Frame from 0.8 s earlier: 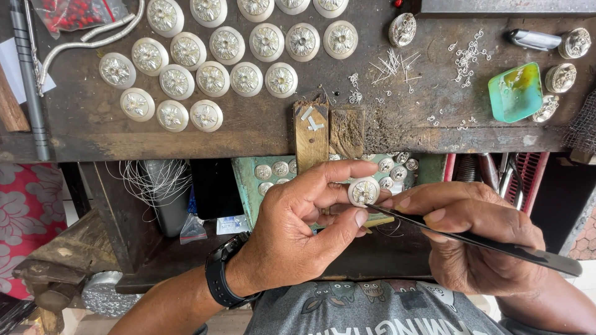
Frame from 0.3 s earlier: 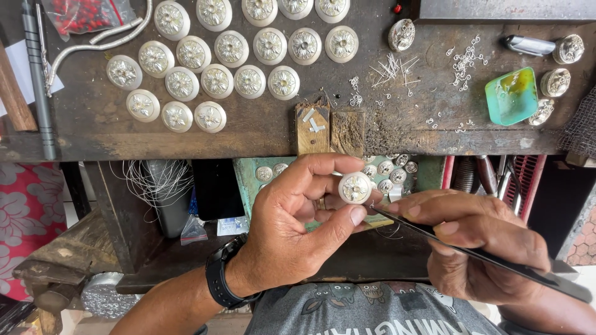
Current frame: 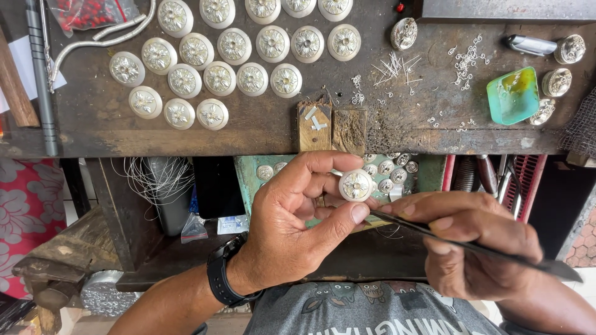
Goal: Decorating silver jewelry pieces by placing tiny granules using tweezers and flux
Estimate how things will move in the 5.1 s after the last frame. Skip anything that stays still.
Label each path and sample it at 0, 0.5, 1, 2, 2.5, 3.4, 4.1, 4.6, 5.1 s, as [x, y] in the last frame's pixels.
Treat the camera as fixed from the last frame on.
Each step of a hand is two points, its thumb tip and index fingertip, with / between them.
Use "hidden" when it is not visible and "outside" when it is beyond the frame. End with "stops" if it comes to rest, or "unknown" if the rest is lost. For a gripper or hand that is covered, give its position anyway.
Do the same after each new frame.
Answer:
round ornate silver jewelry piece: [356, 185] [358, 186] [352, 183] [354, 185] [358, 186] [354, 185] [361, 194] [370, 198] [370, 198]
long metal tweezers: [477, 248] [478, 207] [478, 226] [479, 222] [479, 212] [475, 199] [470, 195] [477, 189] [470, 191]
left hand: [363, 208]/[356, 164] [365, 211]/[356, 166] [364, 207]/[353, 162] [364, 209]/[355, 163] [369, 212]/[360, 170] [365, 211]/[355, 165] [372, 220]/[359, 174] [375, 223]/[375, 180] [374, 225]/[373, 176]
right hand: [436, 241]/[440, 235] [451, 211]/[458, 198] [450, 221]/[450, 218] [448, 219]/[446, 215] [446, 212]/[449, 207] [454, 210]/[459, 195] [451, 208]/[450, 190] [464, 204]/[456, 185] [459, 205]/[454, 186]

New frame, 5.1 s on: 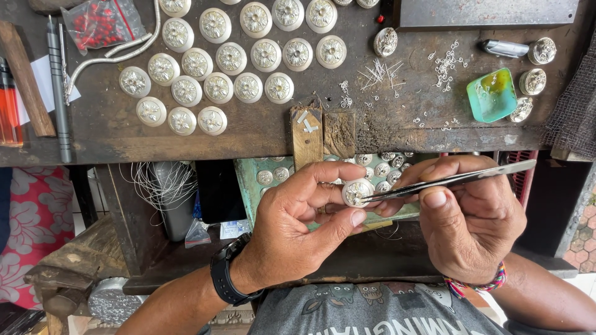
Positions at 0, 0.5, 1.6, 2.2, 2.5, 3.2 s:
round ornate silver jewelry piece: [358, 193] [355, 192] [352, 190] [345, 185] stops
long metal tweezers: [447, 181] [464, 209] [476, 212] [480, 240] [449, 261] [422, 257]
left hand: [362, 217]/[360, 172] [360, 215]/[358, 174] [358, 212]/[354, 172] [355, 205]/[344, 171] stops
right hand: [437, 195]/[434, 178] [436, 213]/[445, 195] [439, 209]/[435, 216] [445, 223]/[462, 215] [417, 252]/[420, 239] [403, 245]/[398, 235]

